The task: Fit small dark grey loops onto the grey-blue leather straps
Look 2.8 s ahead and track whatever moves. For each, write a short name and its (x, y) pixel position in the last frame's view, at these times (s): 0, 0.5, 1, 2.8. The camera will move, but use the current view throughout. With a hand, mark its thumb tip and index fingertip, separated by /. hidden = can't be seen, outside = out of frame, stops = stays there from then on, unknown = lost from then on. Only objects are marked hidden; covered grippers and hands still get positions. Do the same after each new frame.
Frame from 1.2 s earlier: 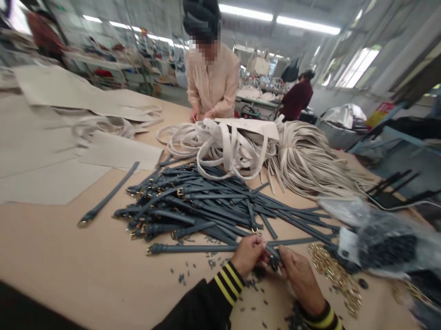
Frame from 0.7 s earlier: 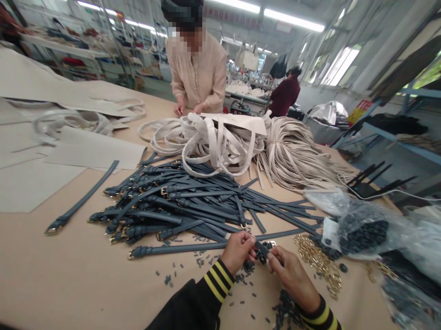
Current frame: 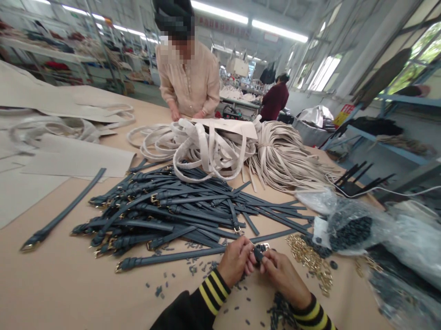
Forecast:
grey-blue leather strap with gold buckle: (258, 256) (258, 257) (262, 266) (253, 253)
right hand: (263, 255)/(264, 268) (264, 260)/(261, 270) (265, 272)/(267, 280) unknown

